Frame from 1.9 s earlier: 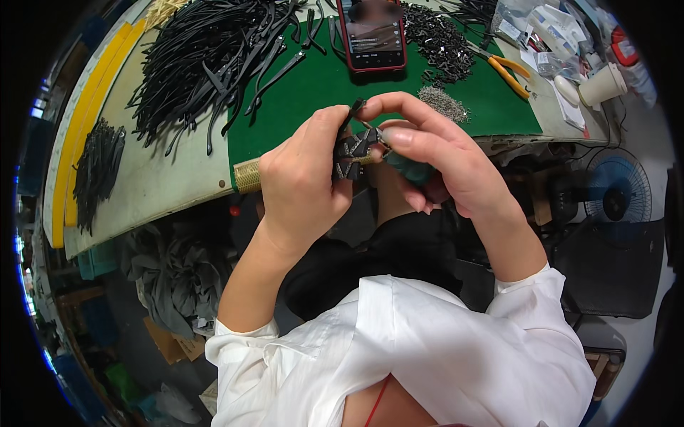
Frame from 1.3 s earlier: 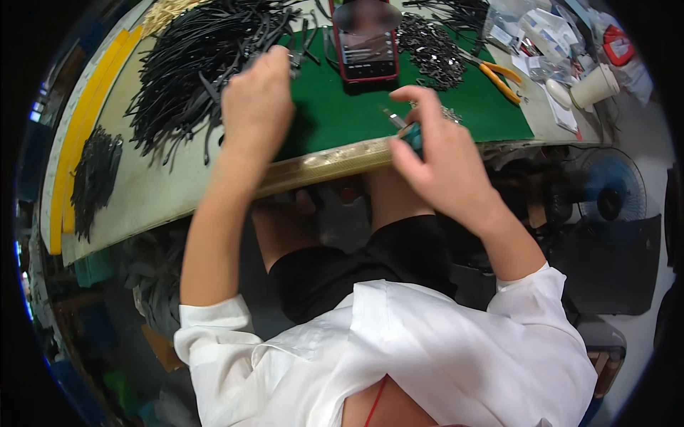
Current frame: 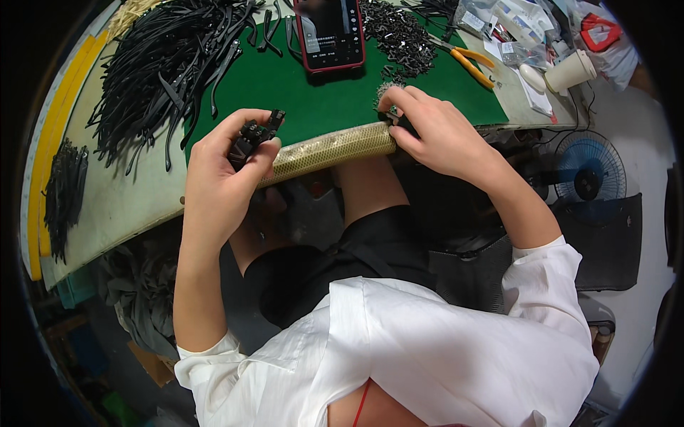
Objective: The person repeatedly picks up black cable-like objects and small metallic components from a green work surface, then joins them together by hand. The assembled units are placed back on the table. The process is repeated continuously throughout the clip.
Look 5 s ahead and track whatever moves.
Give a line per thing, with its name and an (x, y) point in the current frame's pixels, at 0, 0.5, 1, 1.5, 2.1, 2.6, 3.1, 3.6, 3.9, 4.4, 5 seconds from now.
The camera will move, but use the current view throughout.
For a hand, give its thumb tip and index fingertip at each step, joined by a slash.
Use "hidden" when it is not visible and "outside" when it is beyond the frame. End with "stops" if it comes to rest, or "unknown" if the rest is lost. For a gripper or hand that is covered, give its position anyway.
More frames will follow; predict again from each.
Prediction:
green electric screwdriver: (404, 122) (391, 115) (373, 141) (354, 165) (368, 140) (383, 149) (410, 138) (428, 126) (416, 124) (409, 121) (399, 121)
bundle of black eyeglass arms: (252, 140) (241, 140) (281, 148) (290, 160) (259, 25) (271, 26) (218, 71) (203, 120) (239, 154) (239, 157) (281, 165)
left hand: (271, 142)/(270, 126) (258, 145)/(260, 121) (274, 149)/(280, 108) (280, 153)/(282, 118) (250, 35)/(241, 30) (267, 45)/(254, 38) (221, 98)/(216, 83) (241, 128)/(235, 113) (268, 160)/(268, 131) (267, 157)/(267, 131) (276, 166)/(277, 127)
right hand: (397, 126)/(390, 108) (389, 120)/(381, 104) (351, 146)/(325, 119) (333, 129)/(314, 126) (340, 149)/(356, 96) (354, 159)/(362, 112) (383, 145)/(389, 107) (423, 132)/(413, 106) (414, 127)/(403, 110) (405, 125)/(394, 108) (376, 129)/(354, 98)

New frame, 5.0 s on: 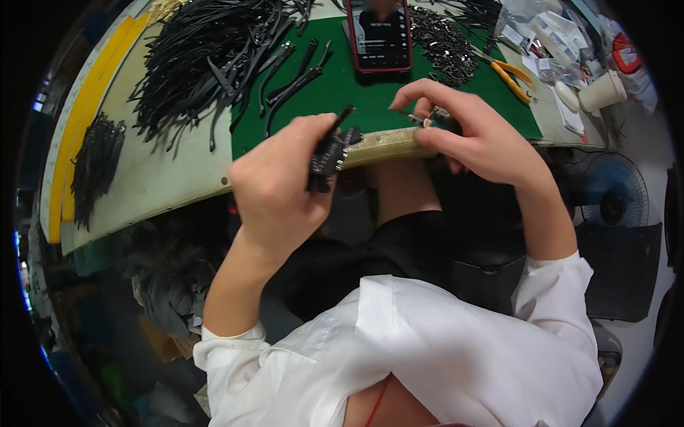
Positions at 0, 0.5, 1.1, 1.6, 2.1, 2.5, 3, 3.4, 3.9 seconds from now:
green electric screwdriver: (442, 126) (407, 175) (401, 151) (470, 133) (453, 132) (450, 128) (446, 121) (410, 158) (385, 145)
bundle of black eyeglass arms: (331, 155) (339, 157) (312, 90) (296, 77) (299, 99) (297, 114) (313, 131) (336, 151) (343, 149)
left hand: (325, 155)/(332, 118) (343, 148)/(341, 116) (295, 102)/(300, 86) (302, 88)/(289, 76) (330, 109)/(325, 90) (323, 119)/(319, 98) (334, 127)/(329, 95) (332, 155)/(340, 110) (329, 147)/(335, 117)
right hand: (421, 132)/(401, 100) (391, 149)/(360, 127) (376, 158)/(394, 105) (461, 137)/(457, 114) (447, 134)/(442, 115) (446, 128)/(438, 114) (432, 124)/(417, 100) (392, 149)/(367, 115) (362, 154)/(377, 104)

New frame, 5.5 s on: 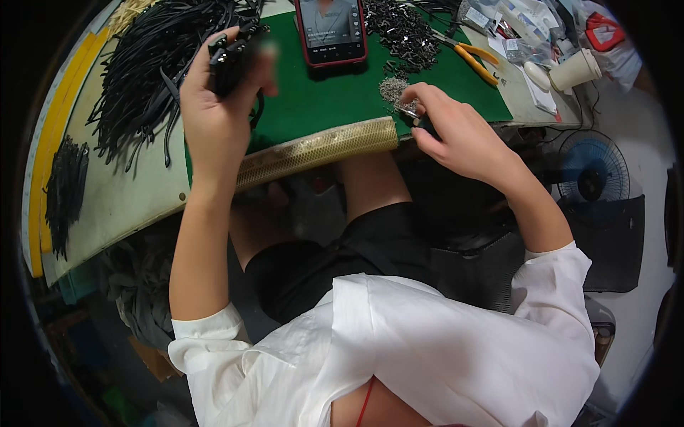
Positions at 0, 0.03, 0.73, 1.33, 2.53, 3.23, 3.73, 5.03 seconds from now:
green electric screwdriver: (424, 124) (421, 124) (412, 120) (391, 169) (424, 111) (416, 120) (405, 115) (370, 169)
bundle of black eyeglass arms: (233, 61) (228, 62) (242, 104) (324, 161) (233, 54) (212, 63) (222, 99) (315, 175)
left hand: (272, 58)/(261, 36) (271, 57)/(260, 35) (275, 102)/(268, 79) (311, 148)/(302, 103) (227, 61)/(209, 62) (237, 68)/(240, 48) (250, 107)/(248, 83) (292, 173)/(292, 115)
right hand: (419, 126)/(408, 102) (418, 128)/(406, 105) (407, 119)/(395, 103) (372, 144)/(331, 112) (404, 113)/(400, 84) (408, 122)/(398, 104) (402, 118)/(393, 102) (353, 129)/(332, 117)

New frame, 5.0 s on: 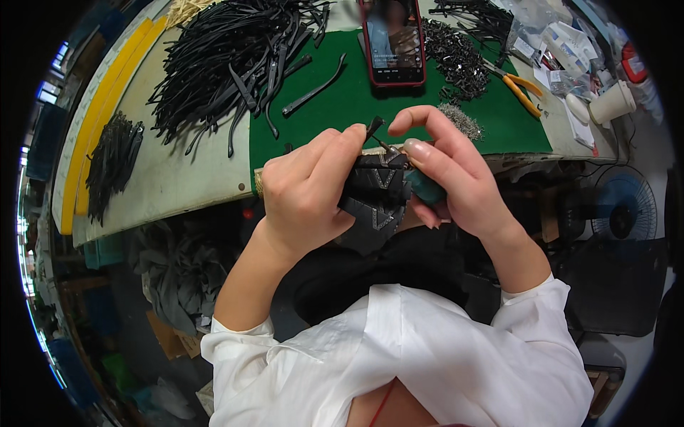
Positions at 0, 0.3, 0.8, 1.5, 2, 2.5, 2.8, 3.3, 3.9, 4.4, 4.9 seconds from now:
green electric screwdriver: (423, 184) (399, 140) (440, 64) (488, 139) (470, 151) (465, 149) (463, 146) (459, 139) (417, 173) (403, 161) (438, 172)
bundle of black eyeglass arms: (374, 184) (361, 152) (331, 88) (302, 89) (294, 81) (309, 94) (309, 98) (325, 122) (338, 150) (357, 167) (253, 81)
black eyeglass arm: (317, 90) (317, 90) (334, 74) hidden hidden hidden hidden hidden hidden hidden hidden
left hand: (352, 180)/(361, 128) (329, 153)/(346, 106) (306, 99)/(302, 93) (294, 102)/(283, 90) (319, 90)/(311, 98) (337, 104)/(330, 99) (337, 110)/(334, 95) (350, 133)/(342, 117) (347, 148)/(354, 115) (343, 163)/(354, 124) (223, 86)/(235, 65)
right hand: (413, 147)/(394, 135) (386, 154)/(391, 107) (439, 65)/(407, 20) (479, 141)/(475, 119) (465, 155)/(455, 137) (462, 152)/(454, 133) (459, 149)/(452, 131) (455, 145)/(443, 122) (398, 152)/(375, 127) (385, 157)/(392, 121) (412, 176)/(424, 129)

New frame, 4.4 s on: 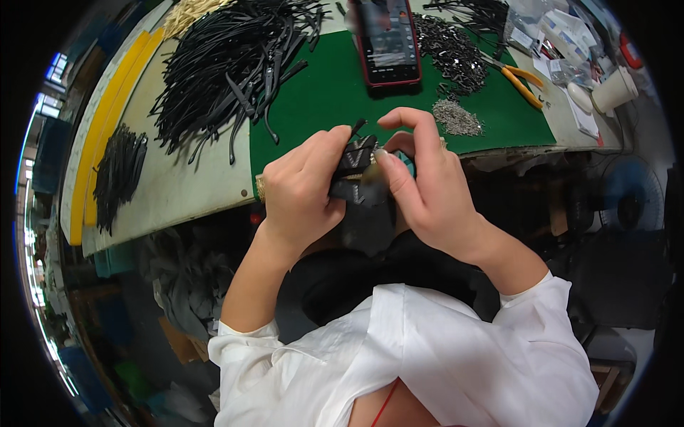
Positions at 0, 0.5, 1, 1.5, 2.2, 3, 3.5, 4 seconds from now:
green electric screwdriver: (400, 162) (438, 171) (486, 145) (471, 141) (461, 137) (442, 123) (418, 184) (408, 191)
bundle of black eyeglass arms: (355, 171) (251, 89) (240, 85) (206, 65) (260, 116) (317, 149) (353, 176) (363, 186)
left hand: (341, 166)/(349, 128) (222, 96)/(233, 74) (230, 85)/(240, 68) (226, 69)/(230, 50) (290, 122)/(289, 96) (330, 145)/(328, 118) (355, 156)/(352, 123) (365, 171)/(349, 128)
right hand: (382, 159)/(387, 123) (413, 176)/(422, 128) (476, 149)/(472, 124) (465, 144)/(459, 126) (457, 138)/(449, 122) (443, 128)/(428, 107) (399, 167)/(371, 136) (395, 156)/(379, 142)

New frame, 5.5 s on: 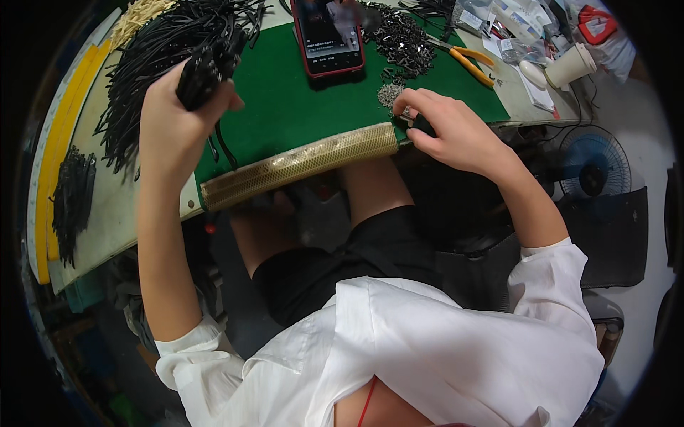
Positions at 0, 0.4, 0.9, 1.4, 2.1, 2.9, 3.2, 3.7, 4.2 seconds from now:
green electric screwdriver: (421, 125) (419, 123) (416, 122) (412, 115) (369, 190) (414, 134) (431, 122) (420, 129) (422, 128)
bundle of black eyeglass arms: (206, 73) (229, 116) (227, 117) (258, 140) (298, 198) (217, 86) (215, 85) (218, 119) (234, 120)
left hand: (228, 84)/(231, 77) (257, 127)/(256, 87) (265, 123)/(263, 87) (269, 144)/(266, 109) (322, 170)/(292, 126) (210, 98)/(202, 90) (219, 98)/(210, 90) (250, 128)/(257, 106) (266, 132)/(269, 111)
right hand: (415, 129)/(404, 111) (416, 126)/(406, 109) (412, 128)/(400, 112) (399, 129)/(378, 106) (351, 163)/(321, 141) (393, 141)/(397, 98) (423, 128)/(414, 106) (414, 134)/(401, 116) (416, 133)/(403, 116)

